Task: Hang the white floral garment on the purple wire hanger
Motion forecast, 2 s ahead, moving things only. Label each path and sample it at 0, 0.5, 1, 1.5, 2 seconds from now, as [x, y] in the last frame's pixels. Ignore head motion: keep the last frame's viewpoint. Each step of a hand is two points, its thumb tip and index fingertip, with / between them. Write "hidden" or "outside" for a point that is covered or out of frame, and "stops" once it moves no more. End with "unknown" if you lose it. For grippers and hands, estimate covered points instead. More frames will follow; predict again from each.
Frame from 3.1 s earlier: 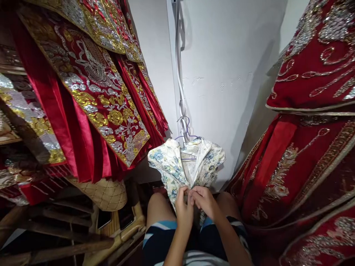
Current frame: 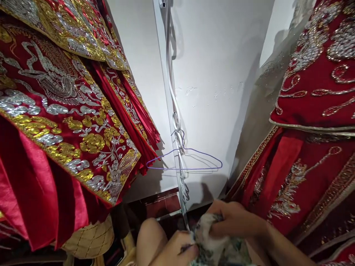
white floral garment: [214, 242] [185, 208] [185, 208] [190, 204] [187, 204]
purple wire hanger: [184, 157] [184, 157] [184, 157] [193, 158] [193, 160]
left hand: [198, 246]/[198, 251] [158, 213]/[165, 214] unknown
right hand: [213, 230]/[209, 234] [195, 170]/[191, 169] [201, 178]/[194, 168] [210, 180]/[211, 182] [205, 188]/[207, 188]

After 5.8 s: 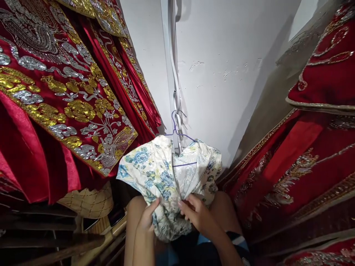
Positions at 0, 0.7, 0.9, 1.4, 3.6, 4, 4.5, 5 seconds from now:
white floral garment: [169, 185] [175, 179] [180, 172] [176, 172] [203, 200] [200, 205] [180, 189] [179, 184]
right hand: [181, 200]/[184, 207] [190, 202]/[191, 212] [187, 202]/[190, 212] [192, 170]/[196, 180] [208, 188]/[194, 193] [196, 207]/[196, 197] [190, 150]/[186, 142] [197, 162]/[197, 165]

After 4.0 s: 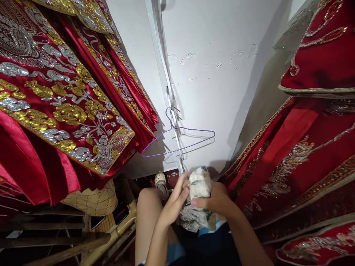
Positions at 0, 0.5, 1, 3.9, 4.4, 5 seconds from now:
white floral garment: [197, 199] [179, 185] [177, 181] [181, 173] [175, 179] [168, 175]
left hand: [189, 189]/[191, 176] [155, 190]/[153, 201] [143, 172]/[143, 178] unknown
right hand: [193, 202]/[193, 192] [187, 146]/[183, 139] [194, 157]/[195, 161] [229, 145]/[226, 147] [227, 159]/[220, 157] [184, 193]/[192, 206]

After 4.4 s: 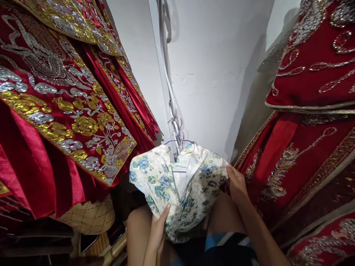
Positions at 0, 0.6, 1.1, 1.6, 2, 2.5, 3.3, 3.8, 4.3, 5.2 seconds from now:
white floral garment: [179, 188] [171, 184] [179, 180] [179, 177] [182, 179] [191, 176] [177, 171] [197, 179] [204, 180] [199, 211]
left hand: [169, 203]/[165, 195] [183, 206]/[178, 196] [185, 208]/[166, 202] [193, 207]/[194, 214] [193, 201]/[192, 210] [184, 158]/[187, 158] [133, 172]/[135, 167] [176, 181]/[177, 181] [200, 201]/[192, 175] [181, 207]/[176, 204]
right hand: [228, 166]/[220, 165] [188, 202]/[197, 215] [200, 197]/[201, 216] [193, 188]/[192, 199] [184, 155]/[180, 162] [185, 160]/[184, 174] [187, 191]/[187, 209] [202, 192]/[204, 211] [204, 194]/[194, 194] [217, 200]/[215, 198]

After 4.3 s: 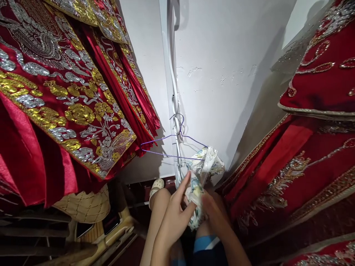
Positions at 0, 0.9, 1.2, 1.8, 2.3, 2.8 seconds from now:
white floral garment: [201, 181] [192, 213] [176, 192] [181, 190] stops
purple wire hanger: [179, 146] [179, 146] [179, 146] [194, 147] [196, 145] [191, 147]
left hand: [195, 202]/[189, 175] [174, 207]/[169, 203] [145, 188]/[142, 193] [149, 171]/[152, 172] [150, 171]/[151, 176] [156, 156]/[162, 151]
right hand: [199, 196]/[189, 194] [213, 204]/[211, 201] [196, 160]/[190, 153] [199, 162]/[203, 167] [203, 166]/[206, 169] [205, 169]/[199, 159]

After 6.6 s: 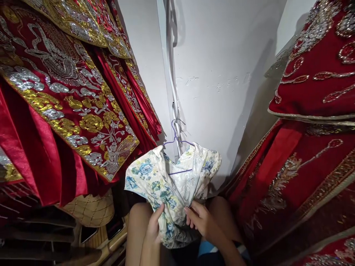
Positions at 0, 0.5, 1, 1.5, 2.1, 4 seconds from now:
white floral garment: [173, 186] [173, 187] [178, 178] [174, 174] [177, 169] [175, 185]
right hand: [185, 208]/[189, 218] [191, 210]/[190, 220] [187, 206]/[186, 216] [178, 161]/[176, 169] [182, 179]/[184, 188] [195, 161]/[198, 165]

